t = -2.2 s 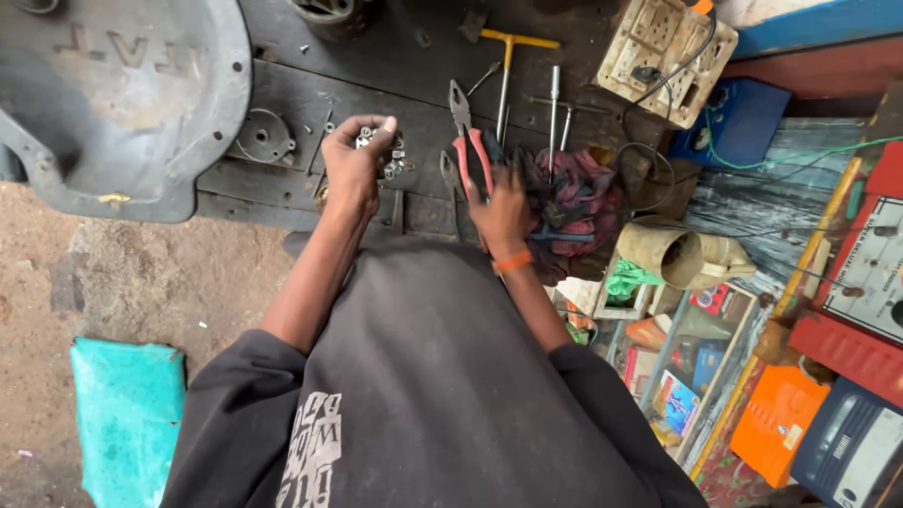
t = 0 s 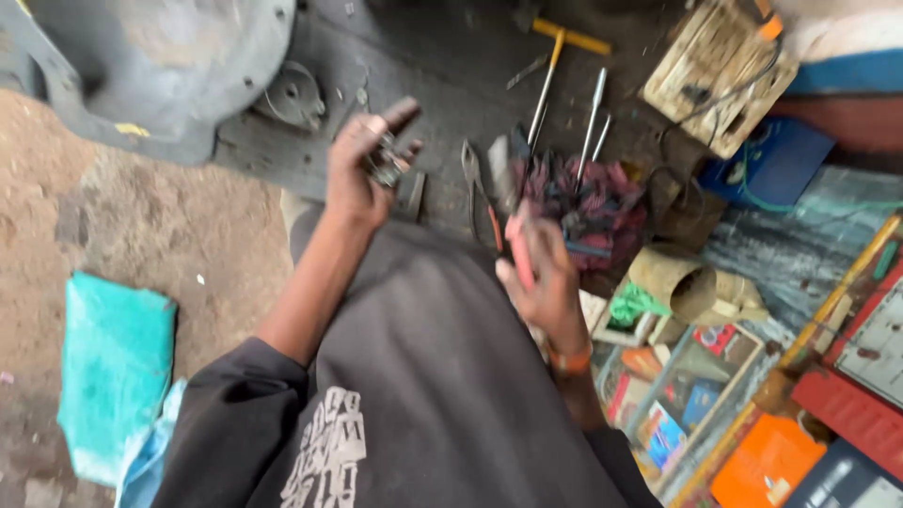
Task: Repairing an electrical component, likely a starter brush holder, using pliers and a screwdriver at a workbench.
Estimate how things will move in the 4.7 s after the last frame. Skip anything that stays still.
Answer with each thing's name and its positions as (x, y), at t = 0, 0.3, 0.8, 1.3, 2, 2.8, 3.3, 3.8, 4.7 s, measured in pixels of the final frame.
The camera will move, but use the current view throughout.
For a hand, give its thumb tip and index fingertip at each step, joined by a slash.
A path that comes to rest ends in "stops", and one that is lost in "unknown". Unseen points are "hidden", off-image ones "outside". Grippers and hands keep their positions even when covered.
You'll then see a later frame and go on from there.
metal starter brush holder ring: (384, 159) (419, 165) (438, 203) (436, 213) (430, 222) (440, 212) (389, 174) (406, 235) (426, 130)
large red-handled combination pliers: (514, 219) hidden hidden hidden hidden hidden (512, 169) (493, 113) (493, 113)
left hand: (371, 119)/(374, 126) (422, 124)/(414, 134) (460, 163)/(442, 163) (459, 172)/(440, 177) (456, 181)/(431, 187) (457, 173)/(441, 182) (378, 133)/(397, 149) (393, 193)/(416, 191) (436, 184)/(439, 147)
right hand: (499, 260)/(520, 206) (521, 280)/(521, 249) (538, 276)/(532, 267) (562, 260)/(549, 272) (550, 258)/(549, 264) (531, 246)/(531, 246) (499, 200)/(500, 154) (563, 131)/(568, 133) (563, 235)/(540, 209)

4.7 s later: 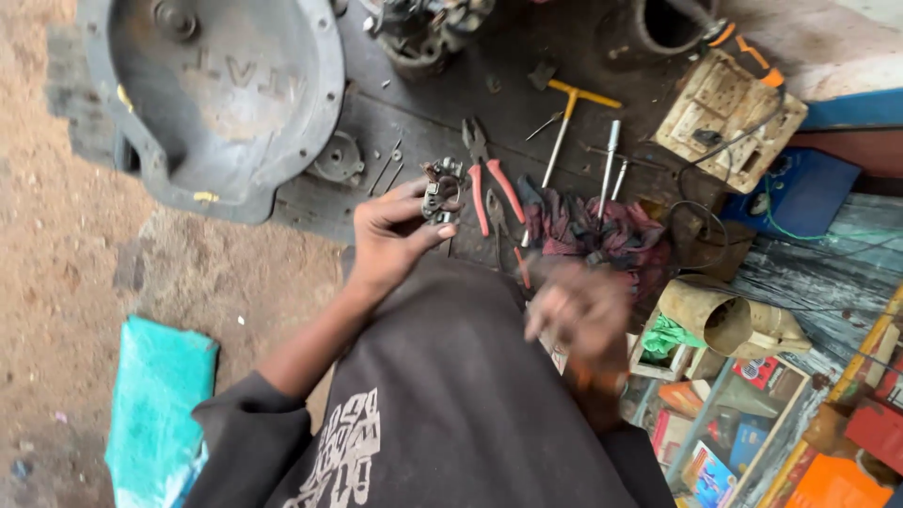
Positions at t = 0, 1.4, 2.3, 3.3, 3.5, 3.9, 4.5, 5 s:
metal starter brush holder ring: (443, 190) (507, 256) (508, 236) (509, 268) (503, 256) (517, 270) (510, 260) hidden
thin metal screwdriver: hidden (512, 318) (533, 305) (540, 349) hidden hidden hidden hidden
left hand: (452, 236)/(454, 204) (502, 297)/(514, 257) (518, 262)/(526, 240) (494, 244)/(533, 226) (493, 199)/(538, 224) (504, 256)/(556, 231) (506, 201)/(542, 234) (532, 297)/(562, 264)
right hand: (568, 278)/(546, 255) (504, 339)/(490, 317) (522, 304)/(531, 283) (507, 298)/(523, 284) (502, 287)/(517, 273) (516, 278)/(523, 267) stops

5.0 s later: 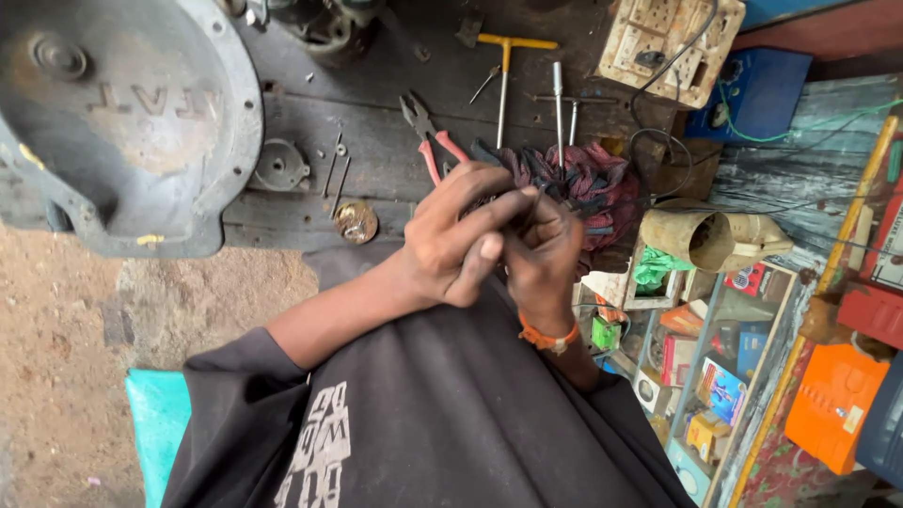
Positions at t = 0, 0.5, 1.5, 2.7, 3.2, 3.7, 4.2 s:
thin metal screwdriver: hidden hidden (558, 240) (556, 246) (560, 234) (553, 272) (528, 260)
left hand: (493, 230)/(521, 193) (535, 270)/(547, 168) (547, 351)/(594, 309) (555, 365)/(582, 315) (518, 276)/(565, 251) (468, 191)/(538, 162) (472, 214)/(551, 179)
right hand: (493, 221)/(496, 220) (509, 231)/(503, 209) (523, 261)/(484, 244) (505, 272)/(500, 274) (529, 250)/(518, 250) (539, 291)/(534, 260) (543, 295)/(526, 251)

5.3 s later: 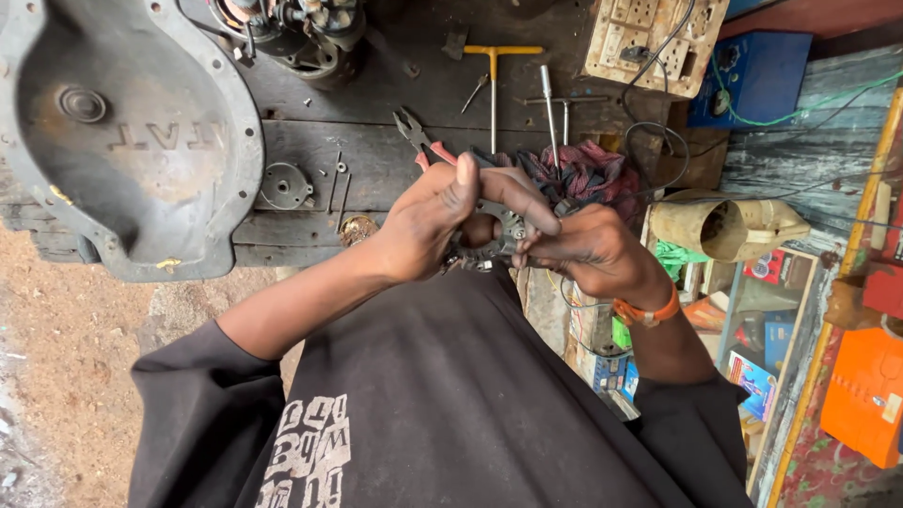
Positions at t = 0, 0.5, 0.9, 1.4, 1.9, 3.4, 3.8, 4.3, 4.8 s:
metal starter brush holder ring: (487, 236) (481, 229) (487, 229) (495, 239) (489, 233) (510, 164) hidden hidden hidden
thin metal screwdriver: (533, 254) hidden hidden hidden hidden (582, 195) (581, 187) (567, 174) (547, 180)
left hand: (457, 155)/(542, 225) (484, 140)/(533, 222) (492, 152)/(527, 225) (516, 154)/(537, 228) (519, 128)/(536, 208) (485, 119)/(525, 95) (469, 131)/(482, 61) (541, 283)/(585, 266) (543, 294)/(593, 300)
right hand: (546, 256)/(524, 252) (551, 251)/(526, 237) (537, 257)/(515, 243) (505, 268)/(519, 252) (478, 327)/(483, 302) (522, 193)/(518, 189) (527, 196)/(522, 182) (552, 225)/(544, 210) (545, 223)/(540, 210)

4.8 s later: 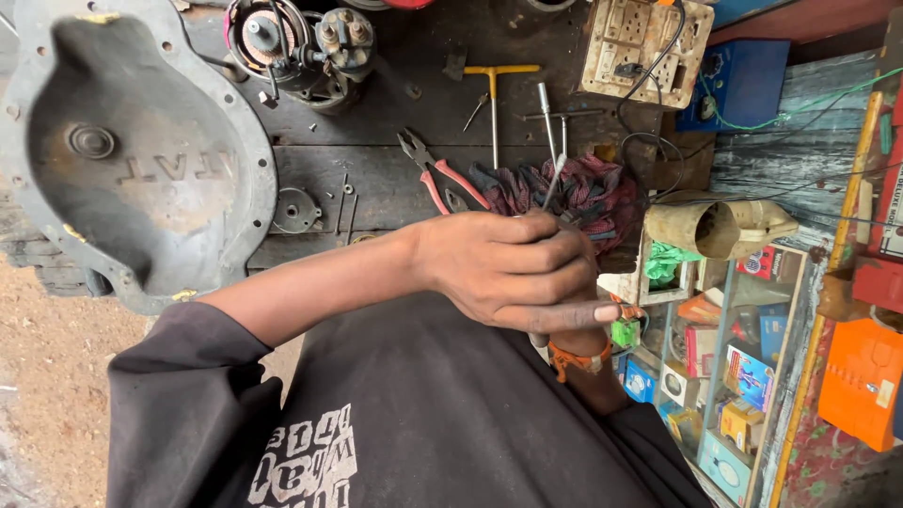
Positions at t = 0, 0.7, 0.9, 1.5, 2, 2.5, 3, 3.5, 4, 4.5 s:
thin metal screwdriver: (550, 195) (555, 219) (560, 220) (549, 222) (536, 243) (525, 262) (521, 260) (522, 242) (522, 253) (523, 255)
left hand: (554, 303)/(606, 307) (565, 355)/(621, 301) (561, 359)/(609, 280) (557, 306)/(577, 221) (545, 290)/(539, 218) (535, 356)/(563, 346) (532, 379)/(566, 357) (526, 372)/(554, 341) (533, 373)/(543, 318) (532, 305)/(543, 286)
right hand: (550, 237)/(544, 224) (546, 288)/(536, 262) (550, 296)/(539, 267) (546, 295)/(533, 240) (528, 289)/(524, 239) (536, 300)/(520, 298) (537, 281)/(520, 295) (534, 275)/(512, 275) (503, 328)/(503, 313) (519, 308)/(515, 289)

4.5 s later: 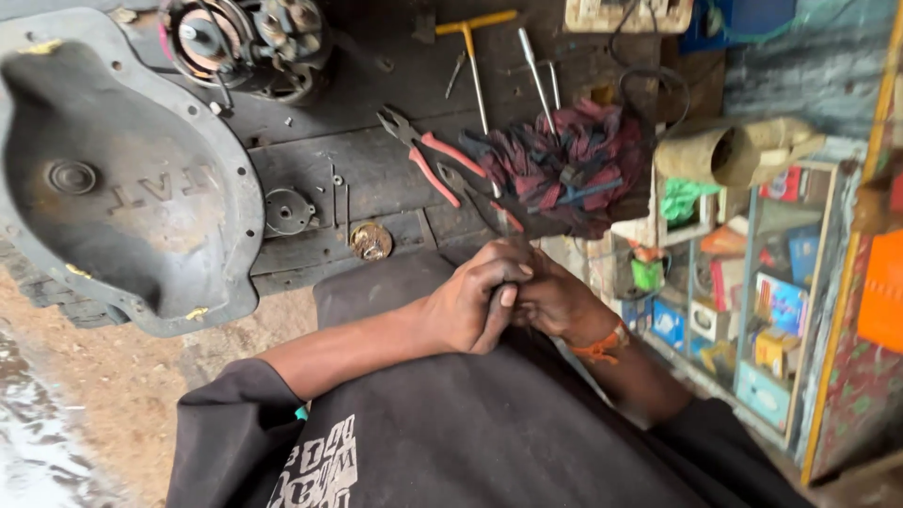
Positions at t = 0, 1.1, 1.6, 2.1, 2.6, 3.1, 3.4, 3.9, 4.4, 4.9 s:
metal starter brush holder ring: hidden (491, 253) (449, 223) (434, 199) (432, 186) (438, 193) (447, 193) (450, 194) (454, 197) (466, 210)
thin metal screwdriver: (506, 237) (524, 305) (551, 246) (510, 235) (465, 233) (466, 227) (471, 225) (490, 234) (477, 231) (503, 244)
left hand: (514, 290)/(519, 270) (483, 240)/(479, 233) (404, 181)/(432, 168) (386, 159)/(424, 149) (377, 148)/(414, 131) (397, 161)/(414, 130) (408, 165)/(422, 134) (407, 155)/(431, 121) (413, 164)/(435, 136) (418, 176)/(441, 145)
right hand: (510, 291)/(504, 272) (494, 276)/(511, 282) (522, 261)/(515, 257) (506, 249)/(497, 215) (476, 256)/(467, 218) (483, 272)/(475, 230) (492, 282)/(481, 225) (495, 251)/(491, 207) (489, 263)/(481, 224) (510, 260)/(508, 227)

